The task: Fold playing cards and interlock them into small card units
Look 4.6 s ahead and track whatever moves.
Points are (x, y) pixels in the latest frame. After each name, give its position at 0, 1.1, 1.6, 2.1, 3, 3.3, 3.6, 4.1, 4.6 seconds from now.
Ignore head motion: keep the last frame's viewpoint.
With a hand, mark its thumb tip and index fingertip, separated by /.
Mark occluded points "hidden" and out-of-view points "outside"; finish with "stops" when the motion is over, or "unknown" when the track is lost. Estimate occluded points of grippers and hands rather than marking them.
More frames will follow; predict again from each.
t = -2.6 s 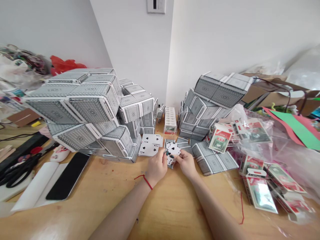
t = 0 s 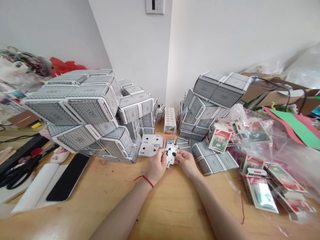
spade playing cards folded into a unit: (171, 154) (174, 153) (173, 154) (171, 152) (169, 153) (168, 155) (170, 156) (166, 160) (164, 160)
left hand: (165, 155)/(166, 152) (171, 160)/(168, 167) (170, 160)/(168, 167) (168, 157)/(166, 164) (165, 154)/(163, 163) (165, 154)/(162, 163) (166, 157)/(165, 165) (171, 156)/(174, 153) (169, 153)/(170, 155)
right hand: (175, 154)/(172, 153) (176, 155)/(175, 149) (176, 155)/(174, 151) (177, 154)/(173, 151) (178, 152)/(177, 157) (176, 155)/(173, 155) (173, 155)/(176, 159) (172, 159)/(171, 161) (169, 159)/(169, 162)

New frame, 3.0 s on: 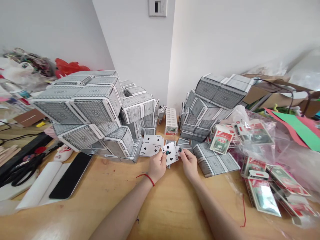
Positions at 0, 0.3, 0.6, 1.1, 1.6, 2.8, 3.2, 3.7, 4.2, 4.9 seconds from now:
spade playing cards folded into a unit: (170, 153) (170, 155) (171, 156) (167, 161) (166, 160) (172, 160) stops
left hand: (166, 154)/(164, 163) (166, 155)/(163, 163) (168, 157)/(166, 166) (172, 157)/(175, 154) (170, 153)/(171, 155) (167, 153)/(167, 154) (166, 153)/(168, 151) (168, 154)/(170, 152) stops
right hand: (179, 152)/(178, 157) (177, 155)/(175, 156) (174, 155)/(177, 159) (173, 159)/(172, 161) (170, 160)/(170, 162) (177, 153)/(174, 155) stops

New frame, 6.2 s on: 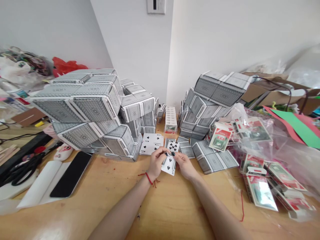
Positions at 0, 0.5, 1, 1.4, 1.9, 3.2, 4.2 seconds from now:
spade playing cards folded into a unit: (169, 163) (170, 161) (170, 160) (171, 158) (169, 153) (169, 154) (168, 163)
left hand: (166, 155)/(170, 155) (173, 154)/(174, 150) (171, 153)/(174, 151) (171, 152)/(171, 149) (164, 148)/(164, 146) (164, 152)/(167, 148) (164, 156)/(168, 158)
right hand: (173, 155)/(173, 161) (173, 154)/(168, 154) (173, 155)/(170, 157) (175, 151)/(173, 154) (176, 151)/(175, 150) (174, 152)/(173, 150) (171, 156)/(168, 162)

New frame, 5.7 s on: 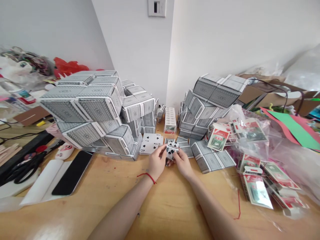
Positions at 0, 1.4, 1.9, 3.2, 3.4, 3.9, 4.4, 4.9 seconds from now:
left hand: (166, 152)/(167, 145) (162, 150)/(163, 146) (162, 149)/(161, 146) (171, 161)/(170, 162) (170, 162)/(170, 162) (169, 162)/(170, 162) (170, 163)/(170, 164) (171, 163)/(171, 162)
right hand: (173, 152)/(170, 149) (179, 148)/(173, 148) (183, 146)/(178, 143) (177, 151)/(175, 148) (175, 152)/(173, 149) (174, 153)/(172, 149) (174, 155)/(171, 151) (174, 153)/(174, 146)

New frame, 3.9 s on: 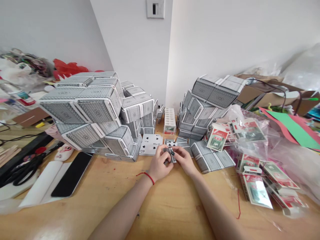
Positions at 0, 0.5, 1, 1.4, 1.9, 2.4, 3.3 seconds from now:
left hand: (169, 163)/(169, 163) (170, 163)/(170, 165) (171, 164)/(170, 163) (168, 154)/(167, 155) (171, 159)/(168, 146) (173, 163)/(171, 147) (173, 161)/(173, 148)
right hand: (173, 154)/(172, 149) (173, 156)/(171, 151) (173, 154)/(173, 146) (172, 160)/(175, 143) (175, 153)/(177, 144) (178, 156)/(175, 144) (179, 152)/(175, 145)

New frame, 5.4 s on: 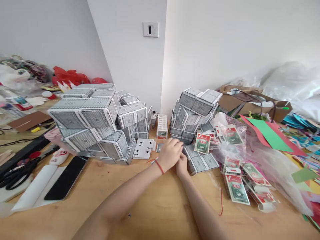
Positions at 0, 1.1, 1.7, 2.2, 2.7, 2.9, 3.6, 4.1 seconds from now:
two of spades card: (142, 153) (142, 153) (144, 152) (141, 153) (161, 159) (162, 158) (162, 158) (164, 153)
second low spade card: (146, 143) (146, 143) (146, 143) (146, 143) (146, 143) (146, 143) (151, 142) (166, 160)
left hand: (182, 149)/(184, 146) (161, 167)/(158, 153) (150, 158)/(147, 150) (145, 159)/(149, 152) (161, 174)/(168, 169) (157, 155)/(159, 153) (150, 142)/(151, 142) (162, 167)/(167, 166)
right hand: (174, 151)/(171, 154) (163, 158)/(158, 161) (162, 158)/(162, 158) (163, 159)/(161, 158) (166, 157)/(163, 162) (164, 157)/(162, 158) (163, 158)/(162, 157) (167, 156)/(165, 154)

